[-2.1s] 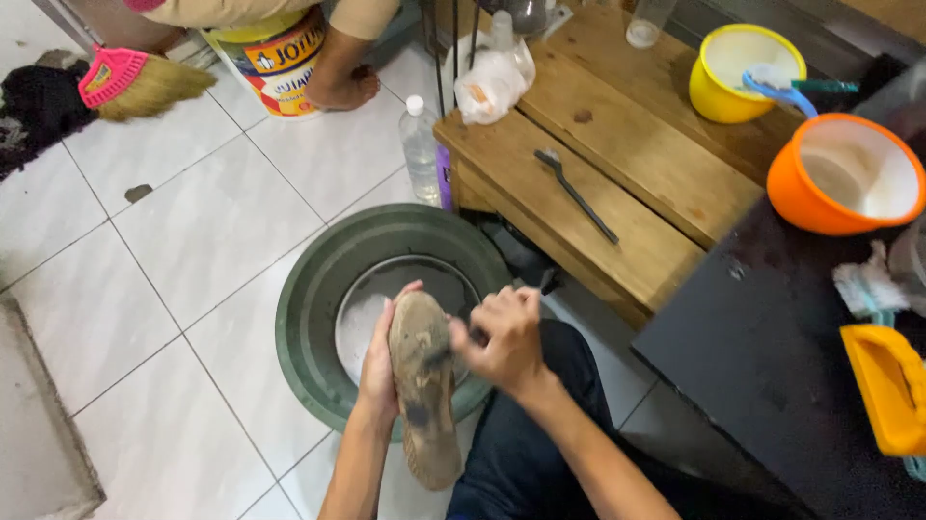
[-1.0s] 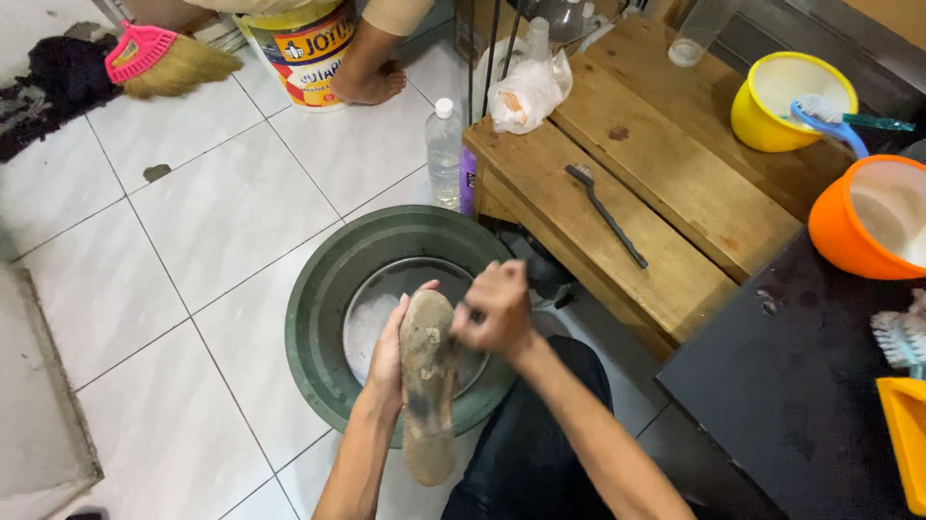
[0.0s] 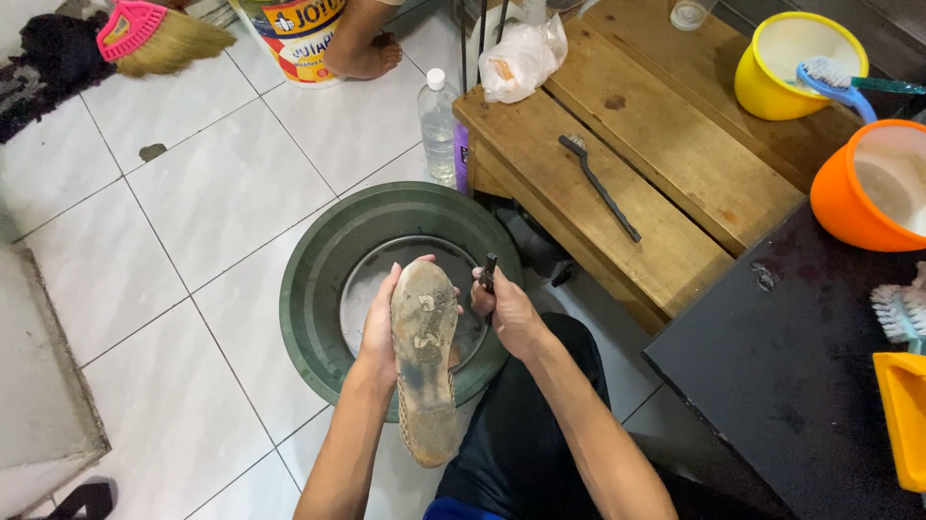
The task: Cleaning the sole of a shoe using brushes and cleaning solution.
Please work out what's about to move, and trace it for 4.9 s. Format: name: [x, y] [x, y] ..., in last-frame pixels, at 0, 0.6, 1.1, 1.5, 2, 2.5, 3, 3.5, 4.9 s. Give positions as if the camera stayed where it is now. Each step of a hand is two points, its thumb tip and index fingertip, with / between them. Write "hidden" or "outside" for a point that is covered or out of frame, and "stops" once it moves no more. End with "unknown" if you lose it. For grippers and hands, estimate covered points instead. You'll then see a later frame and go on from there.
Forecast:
shoe with worn tan sole: [425, 361] [422, 370] [412, 358] [405, 343] [405, 346] [402, 353] [412, 361] [415, 369] [417, 383]
small black brush: [489, 282] [480, 303] [470, 295] [455, 283] [459, 277] [459, 287] [467, 291] [457, 317] [465, 300]
left hand: [400, 266]/[431, 257] [412, 272]/[443, 265] [404, 266]/[435, 256] [396, 252]/[427, 244] [396, 253]/[427, 244] [389, 259]/[421, 245] [404, 268]/[436, 253] [403, 281]/[432, 263] [403, 295]/[427, 274]
right hand: [477, 264]/[492, 301] [481, 280]/[505, 299] [464, 271]/[492, 281] [450, 262]/[474, 272] [457, 258]/[480, 267] [457, 262]/[482, 274] [463, 268]/[488, 280] [458, 290]/[480, 302] [464, 283]/[481, 296]

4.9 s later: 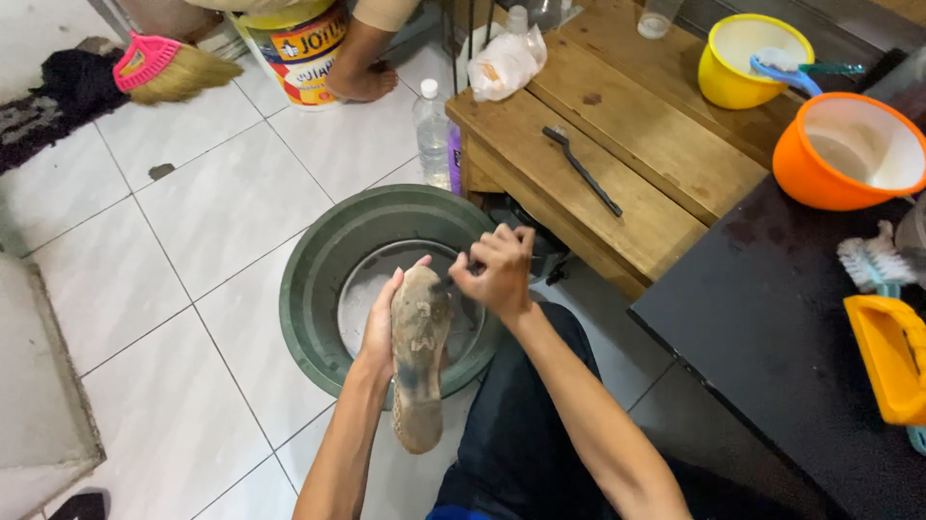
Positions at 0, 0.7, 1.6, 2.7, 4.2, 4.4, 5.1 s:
shoe with worn tan sole: [418, 358] [422, 351] [389, 346] [415, 363] [430, 378] [430, 373] [454, 373]
small black brush: [463, 274] [480, 273] [464, 395] [458, 298] [469, 323] [477, 312] [491, 325]
left hand: [404, 270]/[426, 256] [401, 265]/[425, 252] [364, 260]/[397, 247] [403, 283]/[439, 281] [414, 290]/[452, 288] [412, 288]/[449, 284] [428, 298]/[466, 292]
right hand: [462, 259]/[478, 270] [479, 255]/[497, 270] [476, 363]/[489, 377] [462, 275]/[475, 284] [467, 297]/[482, 314] [466, 289]/[485, 303] [482, 296]/[517, 311]

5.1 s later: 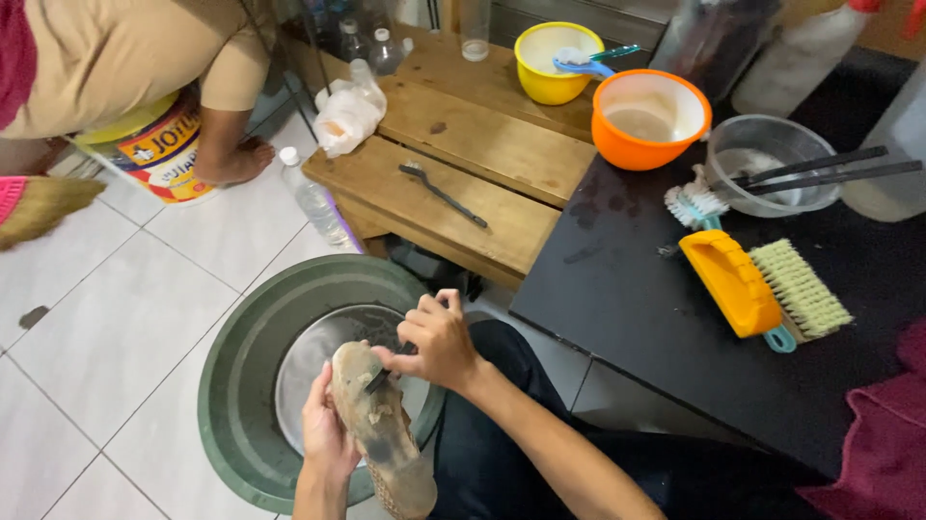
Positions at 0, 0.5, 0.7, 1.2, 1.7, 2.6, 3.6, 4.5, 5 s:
shoe with worn tan sole: [379, 429] [378, 427] [365, 426] [342, 405] [330, 404] [356, 404] [352, 402] [355, 398] [343, 412]
small black brush: [392, 370] [383, 365] [382, 355] [360, 348] [351, 359] [382, 337] [374, 331] [370, 325] [357, 342]
left hand: [331, 363]/[370, 344] [325, 353]/[363, 333] [315, 358]/[351, 339] [294, 361]/[332, 341] [286, 365]/[322, 344] [313, 354]/[351, 336] [308, 346]/[347, 327] [299, 332]/[332, 310] [285, 345]/[319, 322]
right hand: [374, 345]/[414, 347] [366, 344]/[405, 343] [361, 338]/[400, 340] [343, 334]/[377, 335] [335, 347]/[362, 348] [375, 320]/[398, 322] [370, 312]/[387, 320] [363, 304]/[380, 314] [350, 325]/[367, 332]

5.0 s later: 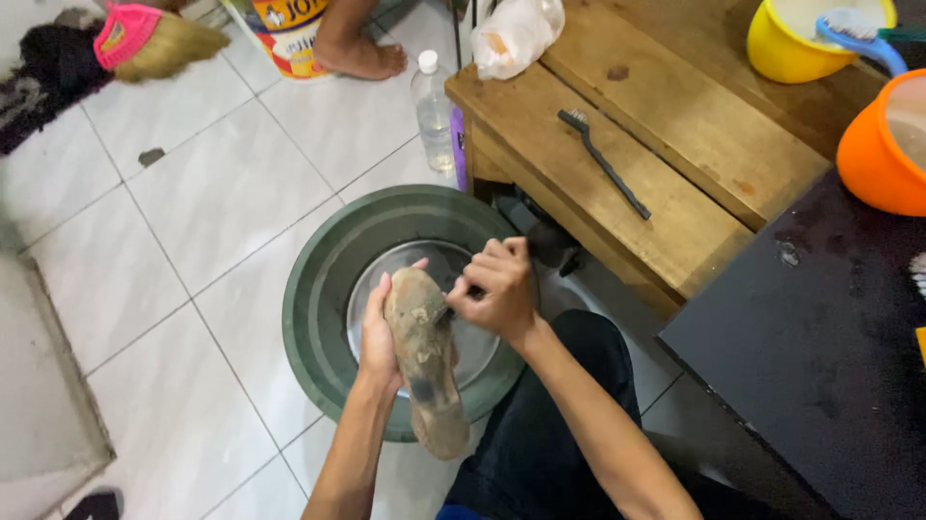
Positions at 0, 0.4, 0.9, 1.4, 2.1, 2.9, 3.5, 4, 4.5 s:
shoe with worn tan sole: [425, 363] [413, 365] [431, 356] [438, 354] [435, 350] [435, 345] [437, 348] [442, 346] [441, 338]
small black brush: [462, 300] [489, 272] [472, 302] [474, 295] [460, 313] [480, 282] [462, 317] [458, 335] [457, 336]
left hand: [387, 278]/[421, 261] [376, 283]/[407, 265] [394, 272]/[428, 254] [400, 276]/[431, 259] [403, 269]/[431, 254] [402, 263]/[438, 249] [410, 260]/[441, 249] [414, 256]/[447, 249] [403, 252]/[438, 242]
right hand: [458, 279]/[475, 293] [494, 257]/[505, 272] [473, 281]/[488, 302] [477, 273]/[486, 291] [459, 287]/[474, 307] [482, 258]/[496, 279] [459, 292]/[477, 311] [455, 305]/[474, 322] [456, 306]/[472, 325]

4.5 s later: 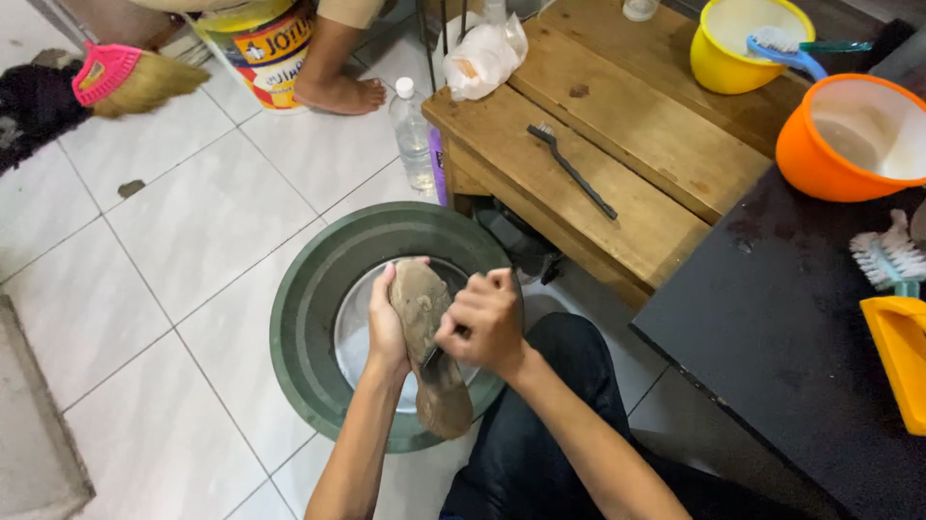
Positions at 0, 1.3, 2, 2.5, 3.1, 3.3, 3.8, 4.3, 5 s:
shoe with worn tan sole: [430, 350] [427, 339] [432, 329] [444, 335] [435, 341] [431, 340] [430, 338] [430, 341] [422, 347]
small black brush: [446, 344] [455, 321] [457, 342] [467, 321] [461, 292] [469, 277] [468, 270] [460, 273] [449, 291]
right hand: [444, 314]/[460, 332] [452, 300]/[465, 317] [461, 315]/[470, 335] [477, 294]/[488, 317] [459, 265]/[475, 285] [469, 250]/[485, 273] [470, 245]/[486, 266] [463, 253]/[477, 273] [447, 264]/[456, 287]

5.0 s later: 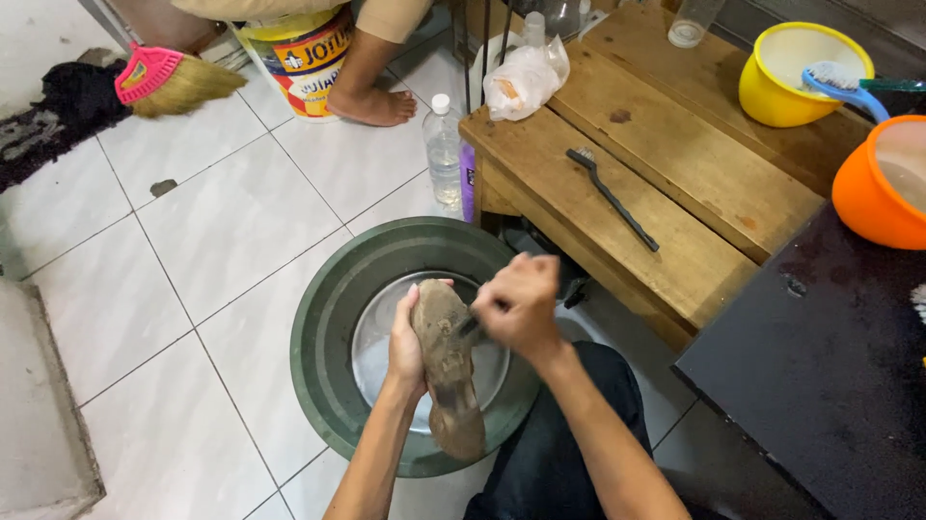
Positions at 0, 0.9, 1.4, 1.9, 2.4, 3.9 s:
shoe with worn tan sole: [449, 370] [454, 376] [461, 380] [461, 382] [469, 389] [469, 397]
small black brush: [482, 316] [498, 320] [509, 319] [504, 324] [508, 327] [504, 350]
left hand: [417, 287]/[450, 280] [426, 292]/[465, 282] [432, 293]/[469, 283] [433, 297]/[469, 288] [446, 302]/[481, 296] [448, 309]/[482, 299]
right hand: [481, 288]/[490, 312] [500, 301]/[504, 325] [516, 297]/[524, 321] [512, 299]/[519, 324] [512, 301]/[522, 327] [501, 319]/[510, 345]

